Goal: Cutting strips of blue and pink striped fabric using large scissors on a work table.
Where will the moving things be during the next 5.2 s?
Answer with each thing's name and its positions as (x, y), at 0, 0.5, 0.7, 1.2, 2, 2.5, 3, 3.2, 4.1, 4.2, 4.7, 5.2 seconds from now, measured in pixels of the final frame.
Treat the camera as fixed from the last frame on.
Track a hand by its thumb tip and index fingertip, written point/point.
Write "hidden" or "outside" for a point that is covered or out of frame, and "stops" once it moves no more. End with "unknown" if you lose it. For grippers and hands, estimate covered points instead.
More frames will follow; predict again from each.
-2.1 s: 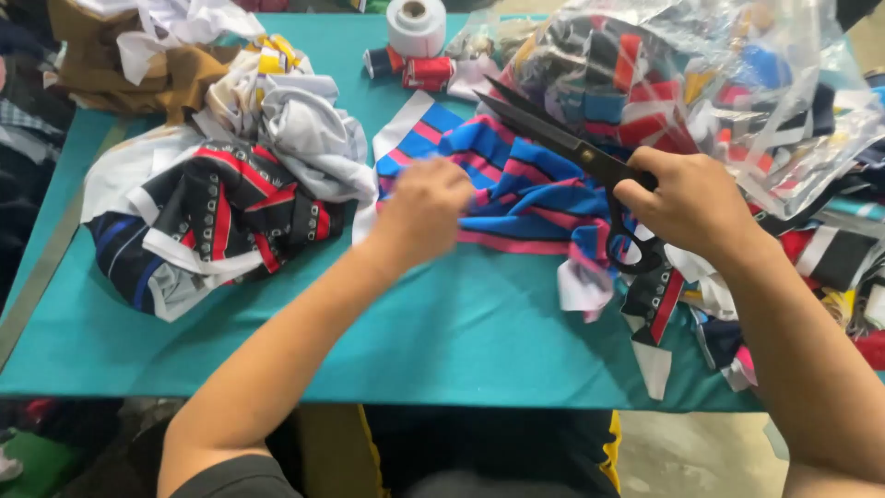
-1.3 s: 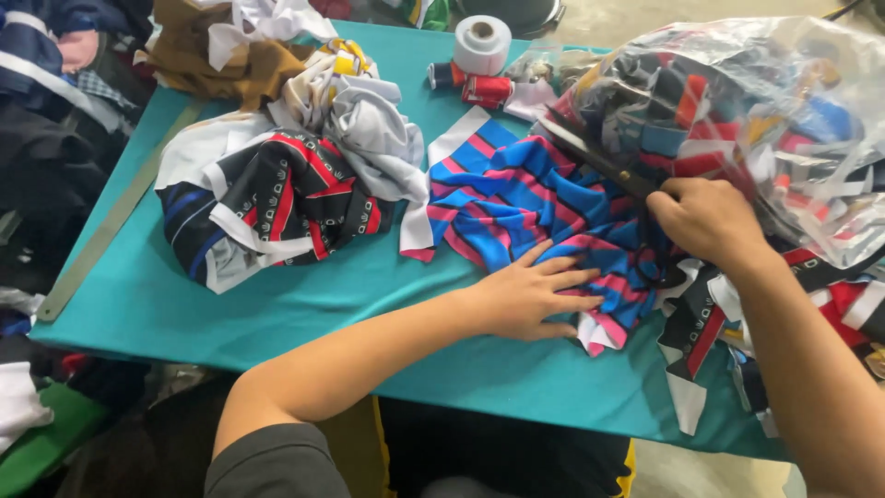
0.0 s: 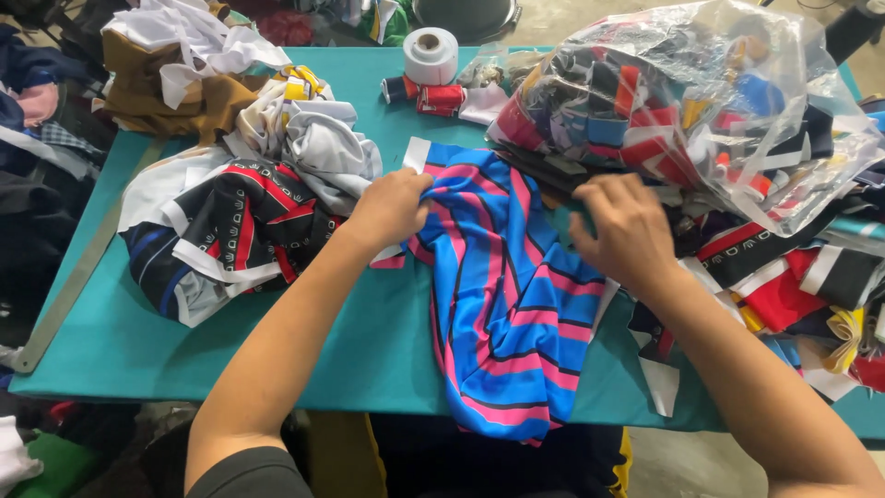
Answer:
large black scissors: (574, 185) (574, 185) (574, 185) (574, 185) (574, 185) (574, 185) (582, 177) (602, 162) (586, 188) stops
blue and pink striped fabric: (501, 284) (501, 278) (500, 276) (487, 269) (492, 285) (486, 274) (475, 273) (469, 262) (487, 253) (492, 251) stops
left hand: (428, 206)/(428, 192) (464, 227)/(434, 170) (416, 194)/(437, 172) (481, 280)/(482, 234) (438, 172)/(436, 152) (399, 140)/(404, 146) (361, 118)/(363, 117) (396, 131)/(388, 75) (491, 215)/(493, 213) (492, 218)/(490, 216) (469, 207)/(470, 205) (471, 211)/(472, 202)
right hand: (578, 218)/(578, 195) (546, 255)/(544, 252) (574, 267)/(585, 267) (529, 246)/(530, 227) (545, 248)/(543, 230) (568, 218)/(568, 216) (593, 200)/(604, 174) (605, 184)/(623, 158) (565, 209)/(571, 199) (550, 220)/(554, 208) (550, 226)/(551, 219) (551, 236)/(548, 224)

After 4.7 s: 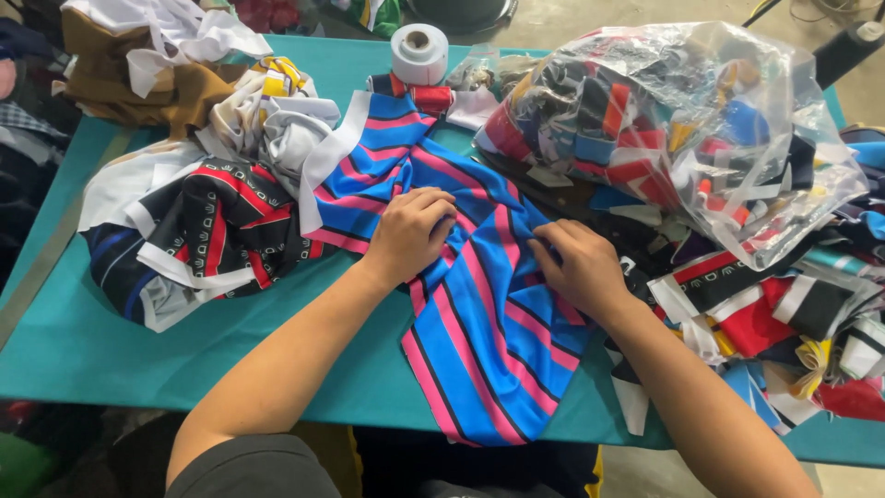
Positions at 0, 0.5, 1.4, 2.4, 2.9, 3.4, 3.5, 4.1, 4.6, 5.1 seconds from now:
left hand: (451, 219)/(453, 217) (454, 223)/(455, 214) (441, 209)/(443, 208) (447, 208)/(447, 201) (511, 353)/(503, 351) outside (113, 45)/(114, 59) (488, 339)/(487, 332) (477, 346)/(480, 330) (504, 296)/(503, 287)
right hand: (533, 243)/(533, 236) (532, 253)/(530, 241) (540, 241)/(543, 218) (550, 250)/(543, 229) (595, 258)/(578, 238) (570, 329)/(558, 316) (564, 331)/(548, 315) (615, 326)/(619, 296) (661, 354)/(663, 342) (550, 260)/(561, 253)

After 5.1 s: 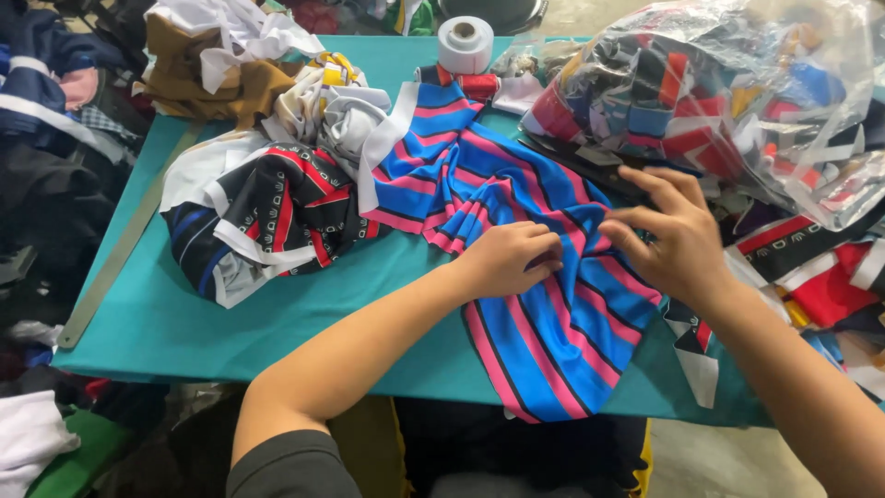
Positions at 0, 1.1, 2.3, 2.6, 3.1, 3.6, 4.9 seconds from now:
left hand: (558, 265)/(557, 256) (557, 248)/(554, 247) (541, 242)/(540, 229) (540, 242)/(540, 229) (540, 241)/(540, 227) (600, 319)/(594, 272) (547, 291)/(532, 292)
right hand: (608, 224)/(618, 218) (597, 213)/(589, 219) (622, 229)/(599, 193) (638, 221)/(598, 178) (650, 210)/(621, 190) (565, 235)/(583, 176) (557, 279)/(553, 223)

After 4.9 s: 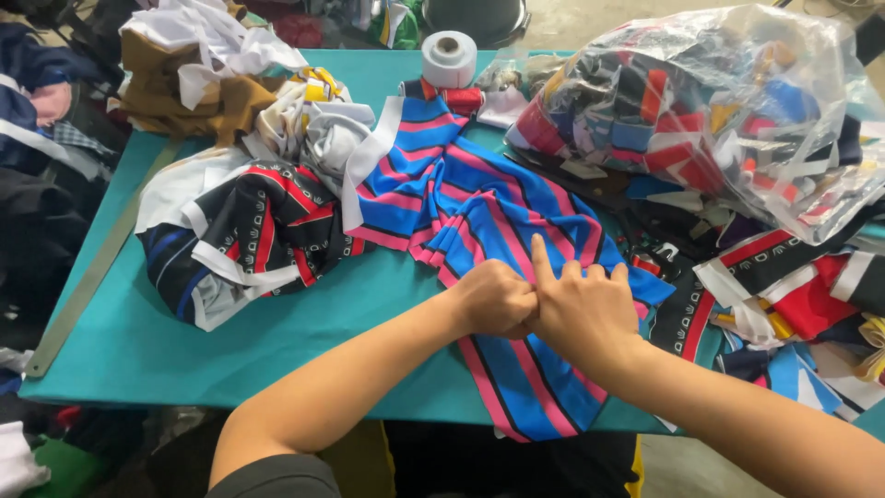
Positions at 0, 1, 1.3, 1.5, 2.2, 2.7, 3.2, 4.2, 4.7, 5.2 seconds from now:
left hand: (534, 304)/(520, 305) (562, 298)/(536, 284) (560, 246)/(540, 253) (591, 253)/(561, 242) (572, 247)/(549, 220) (584, 335)/(603, 256) (661, 367)/(692, 265) (554, 245)/(580, 240) (520, 233)/(550, 217) (525, 236)/(555, 215)
right hand: (544, 292)/(539, 236) (613, 228)/(577, 195) (604, 236)/(580, 222) (545, 289)/(542, 269) (537, 280)/(537, 257) (536, 242)/(534, 188) (549, 268)/(556, 210) (587, 209)/(584, 162) (590, 225)/(567, 195) (592, 237)/(561, 235)

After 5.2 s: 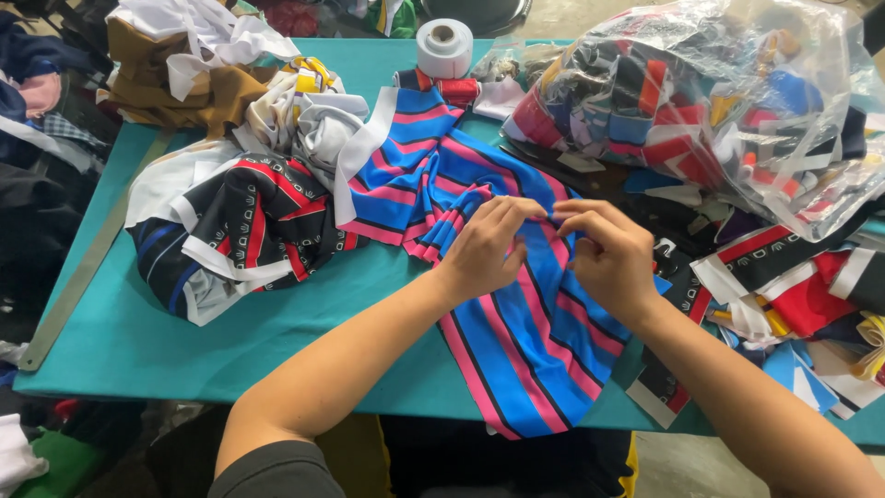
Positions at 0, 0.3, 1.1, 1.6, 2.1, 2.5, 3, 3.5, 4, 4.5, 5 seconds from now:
left hand: (520, 233)/(550, 212) (497, 257)/(506, 264) (529, 247)/(526, 274) (587, 300)/(583, 268) (574, 303)/(580, 269) (583, 278)/(584, 249) (552, 293)/(575, 273) (613, 370)/(665, 385) (588, 317)/(616, 281) (532, 277)/(554, 237) (520, 278)/(482, 291)
right hand: (587, 235)/(554, 233) (565, 248)/(542, 221) (545, 240)/(559, 181) (545, 248)/(558, 180) (540, 238)/(542, 192) (561, 226)/(586, 164) (533, 237)/(588, 153) (526, 304)/(544, 339) (544, 270)/(520, 278) (535, 318)/(532, 301) (455, 365)/(445, 351)

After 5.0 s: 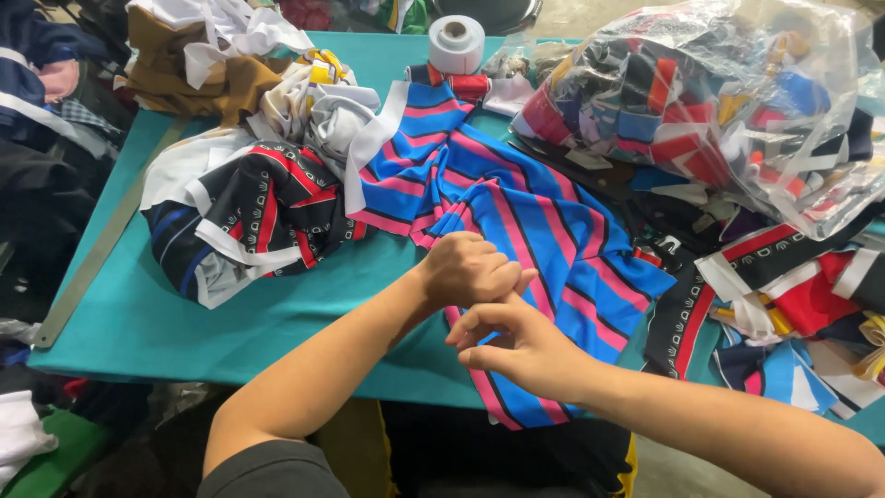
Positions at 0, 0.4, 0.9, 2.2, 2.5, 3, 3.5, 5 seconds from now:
large black scissors: (604, 187) (604, 187) (604, 187) (600, 188) (601, 182) (612, 174) (571, 200) (595, 142)
left hand: (530, 269)/(491, 282) (532, 278)/(484, 288) (536, 287)/(491, 296) (485, 287)/(482, 284) (512, 234)/(512, 227) (587, 369)/(608, 314) (568, 191)/(578, 182) (583, 288)/(585, 245)
right hand: (463, 353)/(453, 339) (461, 368)/(445, 355) (484, 378)/(458, 362) (595, 207)/(597, 177) (601, 200)/(613, 176) (613, 192)/(627, 167) (571, 213)/(579, 183) (587, 220)/(598, 174)

